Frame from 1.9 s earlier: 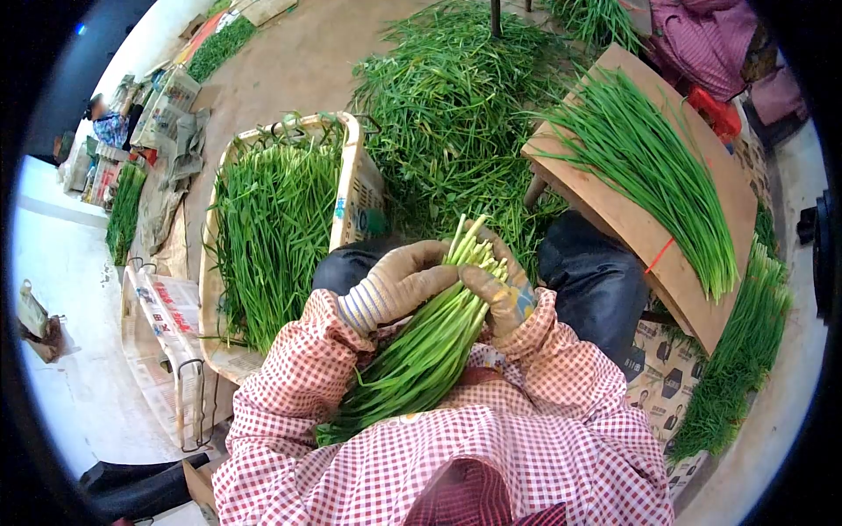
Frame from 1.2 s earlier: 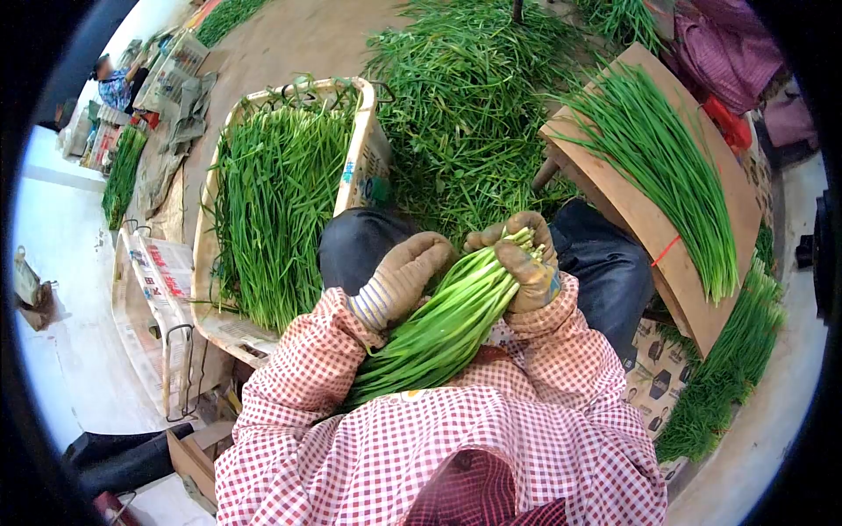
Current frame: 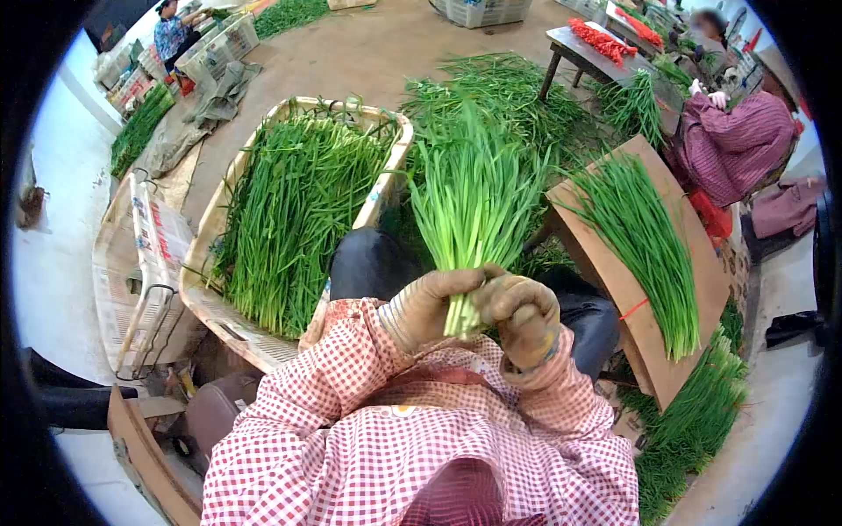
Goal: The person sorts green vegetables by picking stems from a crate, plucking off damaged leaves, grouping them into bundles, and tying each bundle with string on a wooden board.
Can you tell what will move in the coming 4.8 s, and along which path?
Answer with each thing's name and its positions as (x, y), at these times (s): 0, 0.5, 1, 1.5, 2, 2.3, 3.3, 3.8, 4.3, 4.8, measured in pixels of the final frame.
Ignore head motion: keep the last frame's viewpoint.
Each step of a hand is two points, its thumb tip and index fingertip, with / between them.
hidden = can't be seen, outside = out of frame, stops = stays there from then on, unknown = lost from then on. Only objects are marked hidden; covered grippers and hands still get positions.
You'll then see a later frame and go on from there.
bunch of green chives: (471, 224) (465, 179) (470, 192) (483, 169) (444, 145) (377, 127) (387, 178) (410, 182) (411, 154) (388, 150)
left hand: (479, 271)/(505, 272) (480, 268)/(489, 247) (469, 274)/(448, 229) (470, 284)/(462, 246) (461, 251)/(470, 227) (438, 224)/(433, 200) (386, 272)/(412, 246) (407, 301)/(438, 269) (428, 258)/(440, 229) (428, 243)/(428, 213)
right hand: (501, 320)/(495, 311) (496, 281)/(515, 262) (449, 247)/(451, 230) (456, 255)/(452, 226) (453, 230)/(440, 194) (439, 190)/(460, 162) (492, 213)/(492, 206) (467, 186)/(469, 145) (492, 166)/(493, 150) (486, 225)/(488, 206)

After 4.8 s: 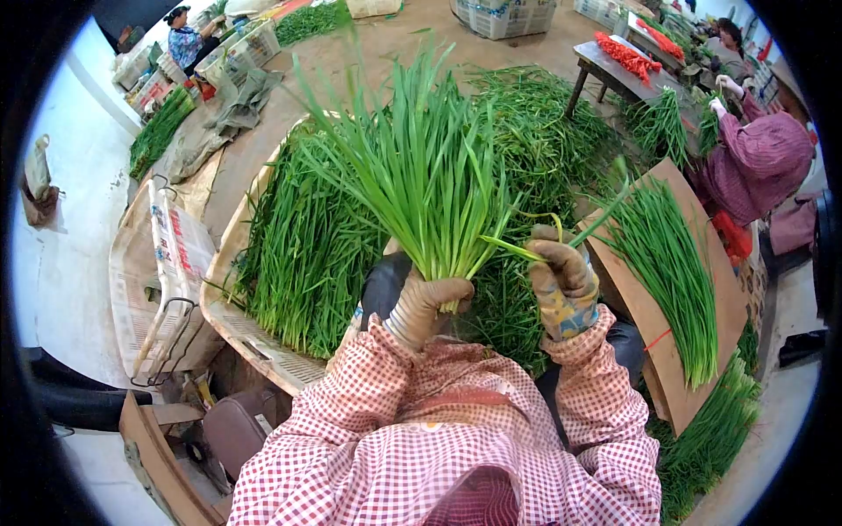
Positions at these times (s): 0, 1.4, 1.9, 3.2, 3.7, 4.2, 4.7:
bunch of green chives: (428, 184) (434, 179) (384, 140) (445, 200) (433, 197) (439, 187) (420, 184)
left hand: (468, 284)/(467, 250) (474, 288)/(465, 251) (436, 244)/(421, 216) (474, 332)/(468, 284) (476, 298)/(460, 248) (472, 290)/(447, 253) (451, 281)/(440, 234)
right hand: (527, 270)/(530, 250) (485, 267)/(496, 264) (537, 319)/(538, 292) (474, 210)/(476, 177) (453, 326)/(441, 303) (479, 250)/(504, 229) (544, 158)/(557, 157)

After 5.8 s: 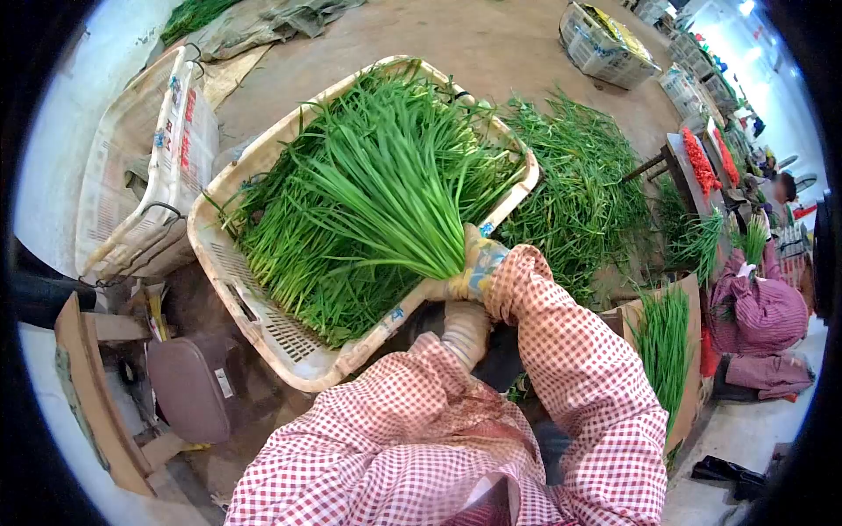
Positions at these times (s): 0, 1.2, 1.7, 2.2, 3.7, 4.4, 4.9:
bunch of green chives: (395, 204) (683, 345) (688, 385) (676, 384) (671, 401) (668, 386) (667, 377)
left hand: (498, 309)/(496, 289) (670, 407)/(677, 373) (706, 327)/(700, 325) (650, 445)/(686, 442) (642, 435)/(672, 431) stops
right hand: (435, 289)/(449, 237) (618, 419)/(673, 382) (661, 443)/(682, 419) (641, 443)/(659, 423) (658, 453)/(657, 453) (669, 432)/(671, 430) (641, 445)/(658, 427)

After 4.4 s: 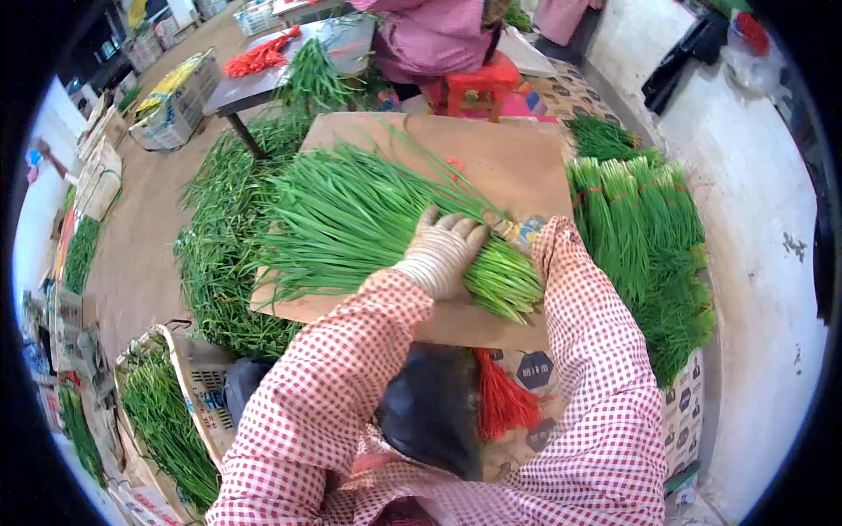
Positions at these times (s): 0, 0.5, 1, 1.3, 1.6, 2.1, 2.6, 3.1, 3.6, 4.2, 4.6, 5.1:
bunch of green chives: (395, 230) (376, 229) (381, 232) (378, 238) (370, 233) (376, 240) (364, 244) (371, 248) (376, 245) (351, 247) (348, 248) (355, 248)
red tying string: (454, 168) (454, 168) (454, 168) (454, 168) (445, 182) (484, 212) (436, 252) (461, 247) (437, 233) (449, 266) (435, 267) (397, 257)
left hand: (462, 295)/(480, 228) (464, 292)/(481, 220) (441, 298)/(460, 226) (444, 298)/(454, 229) (444, 300)/(456, 231) (445, 297)/(455, 230) (444, 298)/(467, 227) (446, 298)/(468, 225) (448, 298)/(458, 223) stops
right hand: (485, 237)/(508, 210) (481, 297)/(485, 238) (481, 296)/(482, 233) (477, 274)/(471, 231) (442, 184)/(462, 170) (506, 189)/(510, 179) (452, 286)/(459, 266) (436, 340)/(437, 323) (462, 336)/(465, 325) (476, 240)/(492, 219) (473, 229)/(476, 229) (470, 280)/(472, 274)

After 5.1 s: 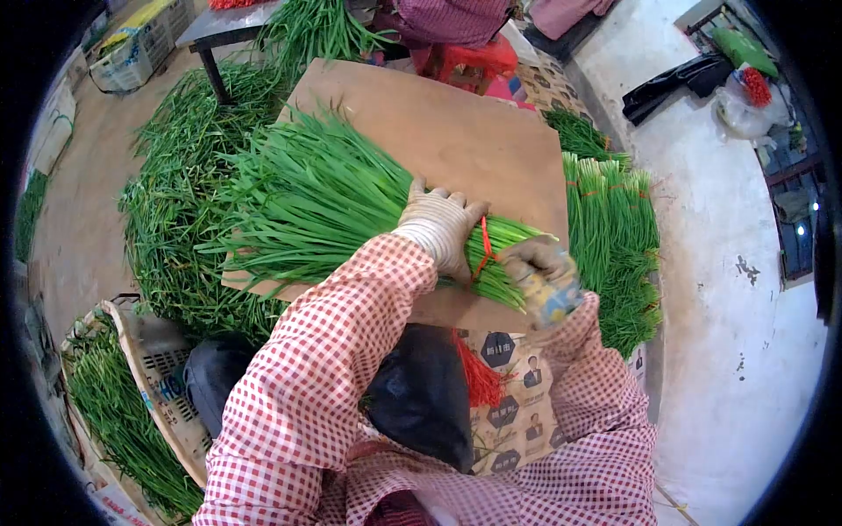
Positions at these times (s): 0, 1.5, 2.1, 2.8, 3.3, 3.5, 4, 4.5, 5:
bunch of green chives: (368, 217) (437, 248) (426, 248) (425, 212) (439, 217) (432, 225) (437, 246) (423, 234) (424, 242)
red tying string: (485, 245) (490, 259) (524, 271) (492, 264) (504, 253) (512, 235) (494, 307) (531, 290) (522, 287)
left hand: (461, 282)/(477, 207) (478, 295)/(477, 291) (511, 283)/(502, 286) (480, 309)/(470, 295) (470, 283)/(509, 210) (478, 274)/(517, 211) (489, 293)/(543, 248) (490, 284)/(528, 221) (495, 271)/(520, 217)
right hand: (503, 266)/(503, 260) (516, 303)/(505, 309) (578, 287)/(569, 283) (495, 288)/(504, 228) (543, 250)/(539, 239) (540, 253)/(538, 247) (484, 319)/(476, 309) (546, 284)/(530, 282) (492, 332)/(488, 328)

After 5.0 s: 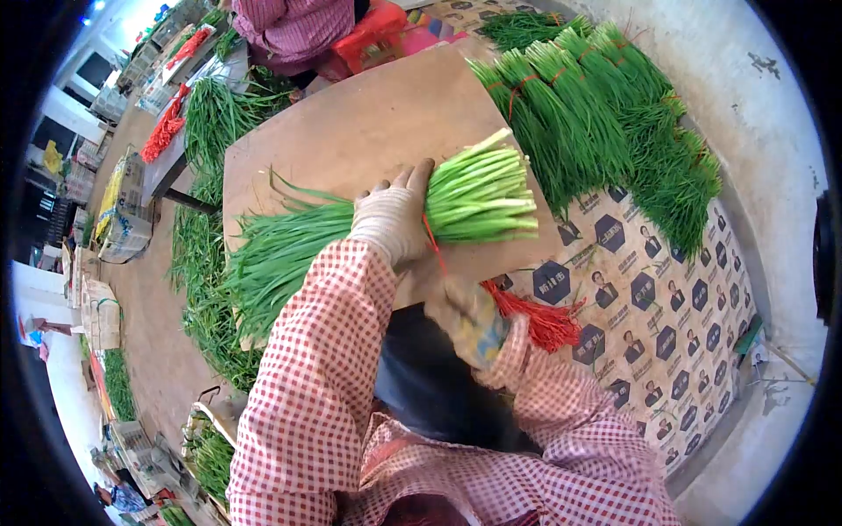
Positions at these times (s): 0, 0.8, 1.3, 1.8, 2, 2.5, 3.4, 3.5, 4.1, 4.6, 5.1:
bunch of green chives: (368, 237) (556, 110) (601, 359) (679, 153) (679, 153) (679, 153) (679, 153) (679, 153) hidden hidden hidden
red tying string: (432, 239) (579, 173) (662, 317) (708, 119) hidden hidden hidden hidden hidden hidden hidden
red tying string: hidden hidden hidden hidden hidden hidden (581, 360) (551, 343) (370, 237) (370, 237) hidden
left hand: (429, 229)/(424, 161) (739, 270)/(708, 161) (553, 269)/(567, 210) (541, 252)/(560, 218) (544, 249)/(562, 218) (543, 248)/(561, 218) (267, 322)/(248, 293) (241, 356)/(229, 337) (288, 523)/(275, 518) outside outside
right hand: (427, 300)/(427, 297) (577, 365)/(662, 228) (629, 373)/(623, 357) (667, 230)/(664, 211) (567, 314)/(572, 302) (548, 342)/(550, 331) (565, 359)/(548, 333) (541, 317)/(516, 295) (379, 166)/(372, 137) (294, 267)/(265, 231) (267, 460)/(257, 451)

